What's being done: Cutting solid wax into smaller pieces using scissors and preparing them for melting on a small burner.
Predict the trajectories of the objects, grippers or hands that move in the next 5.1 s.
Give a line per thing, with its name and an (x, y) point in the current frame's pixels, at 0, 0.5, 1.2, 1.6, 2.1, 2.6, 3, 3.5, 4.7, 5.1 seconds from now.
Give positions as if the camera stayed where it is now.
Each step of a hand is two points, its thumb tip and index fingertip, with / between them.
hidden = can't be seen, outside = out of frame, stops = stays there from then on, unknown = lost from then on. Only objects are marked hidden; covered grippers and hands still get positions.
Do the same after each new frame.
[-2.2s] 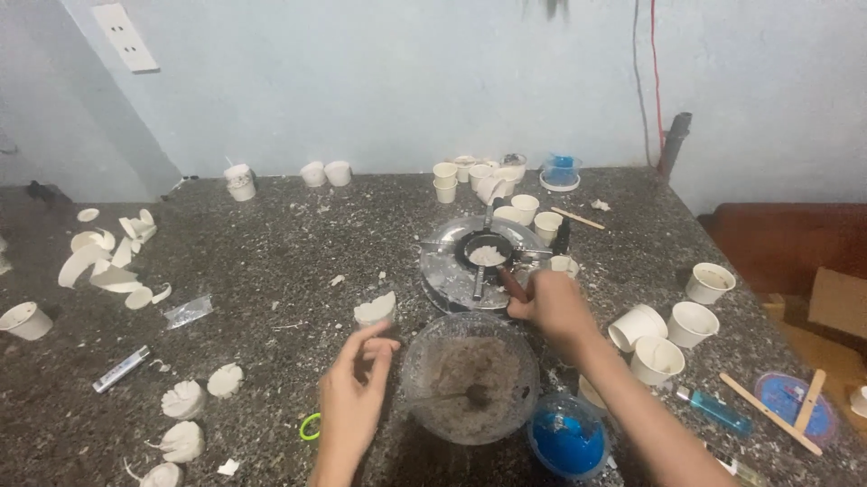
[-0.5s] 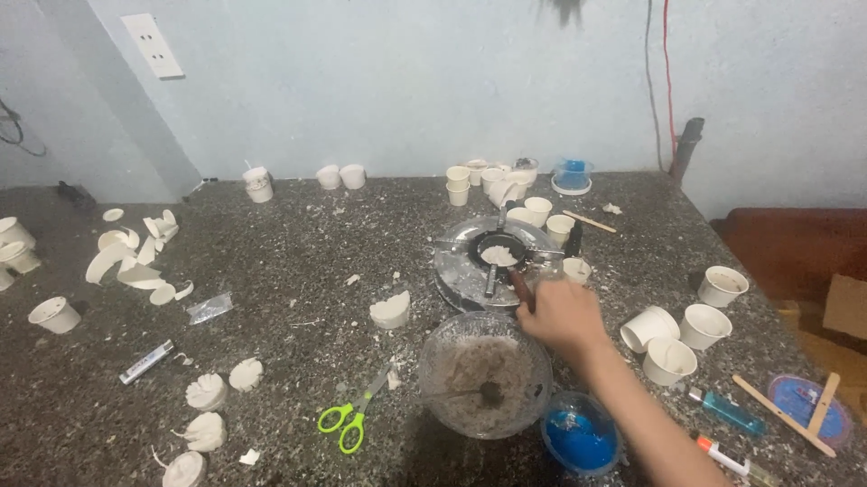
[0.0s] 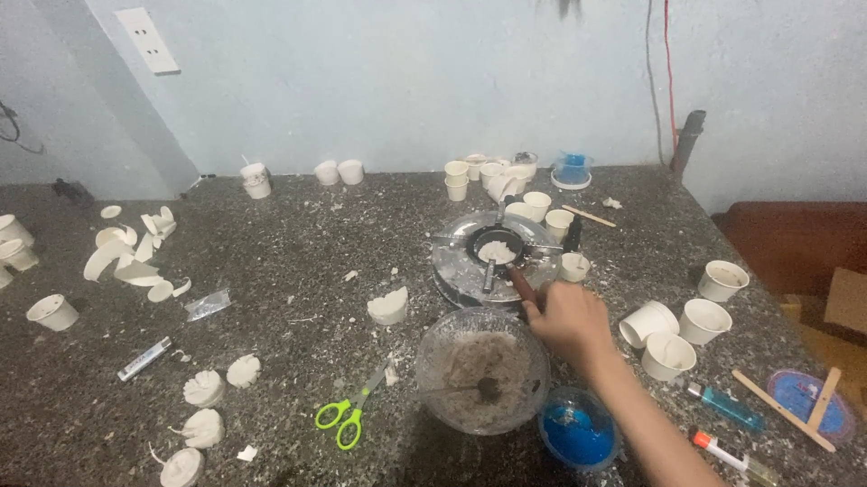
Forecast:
right hand: (529, 312)/(538, 313) (543, 311)/(545, 320) (555, 304)/(549, 305) (538, 295)/(570, 295) (569, 311)/(574, 306) (563, 314)/(558, 266) (571, 313)/(549, 222) (558, 317)/(575, 311) stops

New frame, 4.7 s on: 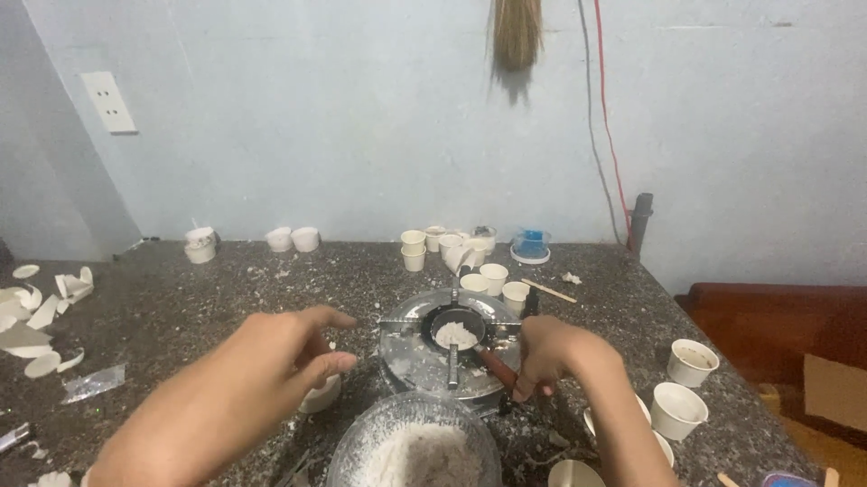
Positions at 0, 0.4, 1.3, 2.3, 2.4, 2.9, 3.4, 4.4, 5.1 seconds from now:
metal spoon: outside outside outside outside outside outside outside outside (419, 379)
left hand: (355, 367)/(353, 325) (298, 354)/(307, 312) (318, 344)/(321, 315) (315, 342)/(314, 315) (314, 343)/(314, 313) (315, 343)/(315, 322) (312, 344)/(314, 320) outside (310, 383)/(305, 367)
right hand: (517, 405)/(534, 393) (518, 401)/(531, 393) (514, 397)/(517, 377) (519, 396)/(490, 290) (512, 399)/(495, 292) (512, 400)/(498, 295) (511, 409)/(530, 396) (520, 404)/(508, 295) (522, 405)/(510, 296)

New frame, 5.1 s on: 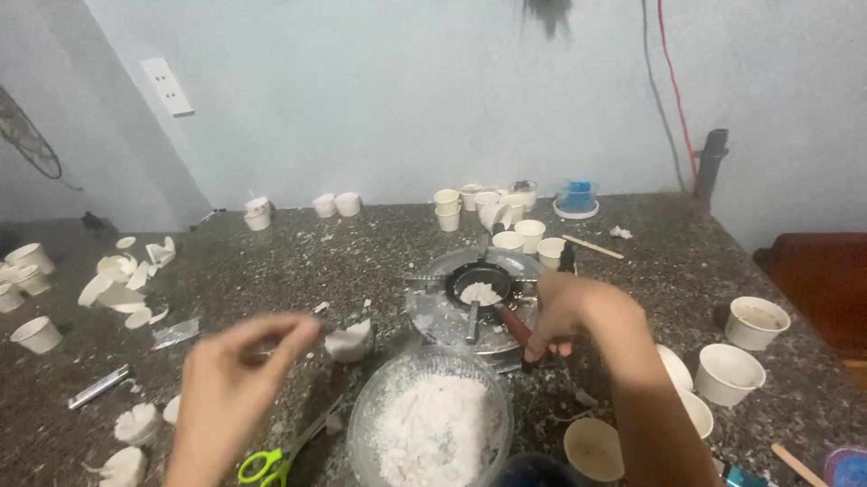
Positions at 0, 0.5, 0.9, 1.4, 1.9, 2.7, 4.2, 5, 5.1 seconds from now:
metal spoon: (426, 329) (445, 258) (453, 266) (461, 278) (464, 279) (450, 268) (460, 265) (455, 275) (453, 277)
left hand: (315, 333)/(317, 320) (447, 247)/(450, 247) (456, 255)/(460, 254) (469, 263)/(471, 270) (465, 259)/(464, 268) (437, 256)/(446, 256) (450, 259)/(457, 256) (444, 263)/(451, 259) (443, 272)/(450, 268)
right hand: (533, 361)/(528, 252) (533, 359)/(544, 354) (538, 365)/(549, 354) (536, 367)/(537, 352) (533, 366)/(541, 356) (534, 361)/(546, 351) (529, 360)/(540, 349) stops

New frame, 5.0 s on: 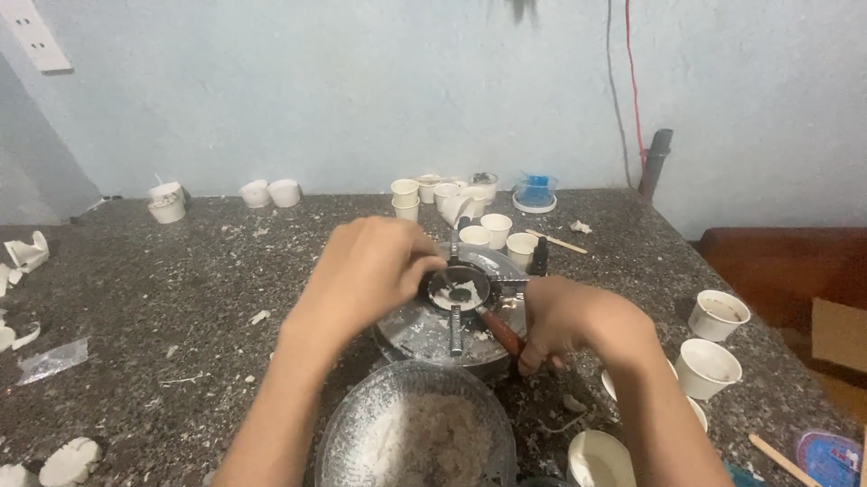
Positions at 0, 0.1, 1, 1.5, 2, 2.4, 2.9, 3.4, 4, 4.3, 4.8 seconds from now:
metal spoon: (448, 284) (445, 288) (453, 286) (446, 278) (452, 292) (442, 273) (456, 293) (462, 277) (448, 271) (452, 282) (440, 267)
left hand: (431, 269)/(438, 264) (430, 281)/(437, 275) (441, 275)/(446, 273) (435, 266)/(438, 270) (444, 282)/(444, 278) (424, 270)/(430, 268) (448, 285)/(454, 282) (465, 262)/(468, 263) (442, 255)/(447, 254) (449, 266)/(451, 264) (435, 251)/(440, 247)

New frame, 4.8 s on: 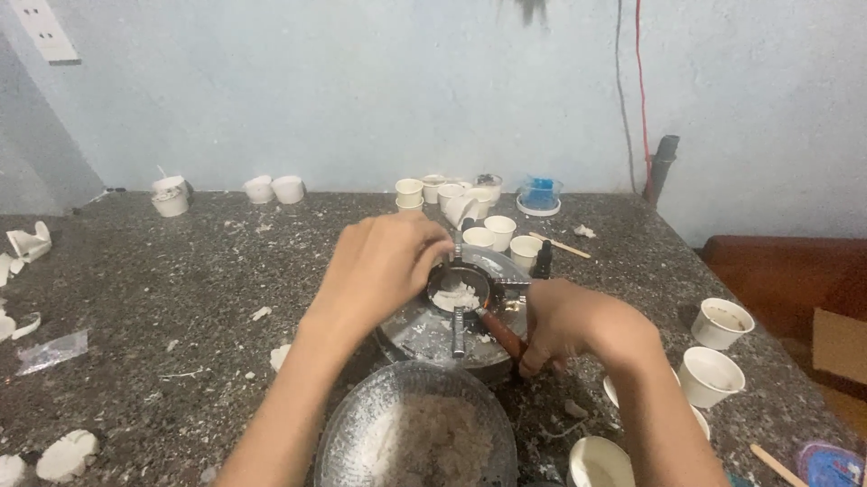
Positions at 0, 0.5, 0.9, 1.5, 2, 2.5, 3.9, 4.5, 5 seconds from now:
metal spoon: (446, 268) (443, 272) hidden hidden hidden (454, 285) (454, 288) (441, 278) hidden
left hand: (441, 251)/(446, 248) (439, 244)/(439, 250) (440, 249)/(438, 257) (440, 250)/(439, 255) (443, 248)/(438, 259) (454, 272)/(463, 272) (449, 279)/(454, 276) (446, 262)/(442, 272) (443, 259)/(440, 274)

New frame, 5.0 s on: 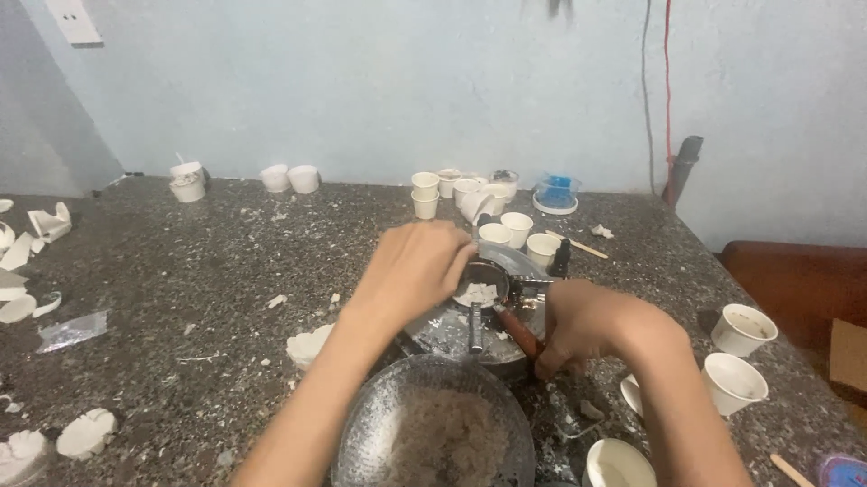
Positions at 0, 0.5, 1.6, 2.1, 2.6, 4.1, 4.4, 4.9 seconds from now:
left hand: (465, 253)/(460, 268) (472, 249)/(467, 265) (468, 249)/(464, 260) (466, 244)/(468, 250) (475, 254)/(469, 268) (473, 256)/(478, 257) (460, 254)/(462, 261) (478, 252)/(480, 258)

